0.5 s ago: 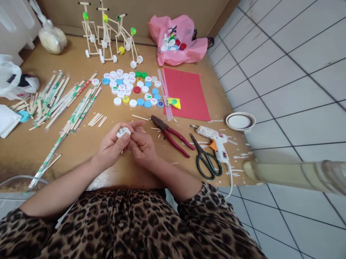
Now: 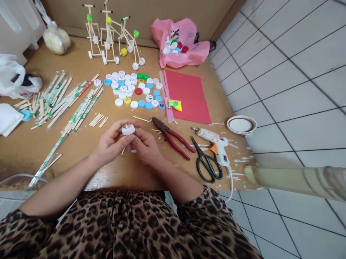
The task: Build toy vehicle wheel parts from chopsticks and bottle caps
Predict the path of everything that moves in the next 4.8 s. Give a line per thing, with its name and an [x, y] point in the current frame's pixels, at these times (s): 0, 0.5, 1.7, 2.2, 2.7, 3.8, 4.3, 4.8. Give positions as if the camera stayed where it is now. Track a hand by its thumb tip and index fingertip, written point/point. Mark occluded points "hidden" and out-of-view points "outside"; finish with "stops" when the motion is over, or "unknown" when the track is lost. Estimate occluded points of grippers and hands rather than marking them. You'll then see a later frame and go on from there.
left hand: [136, 135]/[134, 125] [131, 130]/[132, 131] [130, 129]/[129, 126] [130, 131]/[131, 130] [132, 133]/[129, 132] [131, 127]/[128, 128] [131, 128]/[127, 128] [123, 111]/[133, 124]
right hand: [127, 134]/[127, 145] [121, 134]/[124, 146] [131, 129]/[125, 128] [130, 130]/[125, 130] [130, 131]/[124, 132] [130, 130]/[126, 130] [130, 130]/[126, 130] [133, 129]/[127, 128]

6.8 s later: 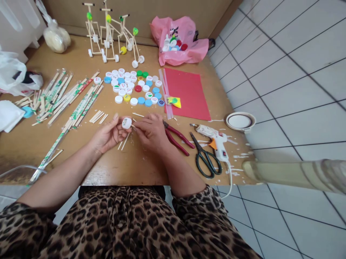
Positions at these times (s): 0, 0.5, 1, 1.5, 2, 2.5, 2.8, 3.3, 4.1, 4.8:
white bottle cap with a hole: [127, 122] [127, 122] [127, 123] [121, 119] [117, 115] [115, 121] [115, 124] stops
short wooden axle stick with a white cap wheel: [133, 127] [133, 126] [132, 127] [131, 124] [129, 118] [126, 122] [127, 123] [124, 123] stops
left hand: [128, 114]/[130, 119] [136, 129]/[130, 118] [136, 128]/[131, 122] [128, 116]/[124, 120] [127, 116]/[119, 118] [125, 124]/[121, 119] [123, 125]/[123, 125] [122, 125]/[120, 122] [115, 127]/[117, 120] [114, 126]/[118, 121]
right hand: [130, 126]/[128, 129] [130, 126]/[127, 129] [132, 126]/[130, 130] [132, 122]/[129, 118] [132, 123]/[131, 114] [129, 126]/[130, 116] [127, 127]/[130, 118] [130, 126]/[127, 116] [128, 126]/[124, 118] [128, 127]/[123, 118]

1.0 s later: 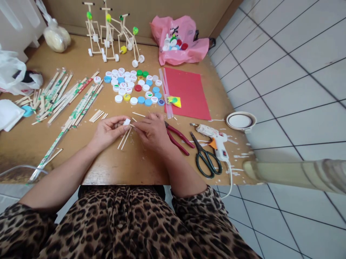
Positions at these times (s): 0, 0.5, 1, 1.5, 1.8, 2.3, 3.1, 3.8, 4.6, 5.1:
white bottle cap with a hole: [126, 122] [121, 118] [117, 114] [115, 120] [115, 123] stops
short wooden axle stick with a white cap wheel: [132, 126] [131, 123] [129, 117] [126, 121] [127, 123] [123, 122] stops
left hand: [136, 127]/[131, 121] [128, 115]/[124, 120] [127, 115]/[119, 117] [125, 123]/[121, 118] [123, 125]/[123, 124] [122, 124]/[120, 121] [115, 126]/[117, 119] stops
right hand: [132, 125]/[130, 130] [132, 121]/[128, 117] [132, 122]/[131, 113] [129, 125]/[130, 116] [127, 126]/[130, 117] [130, 126]/[127, 115] [128, 125]/[124, 117] [128, 126]/[123, 117] [128, 125]/[126, 116] [130, 123]/[124, 122]

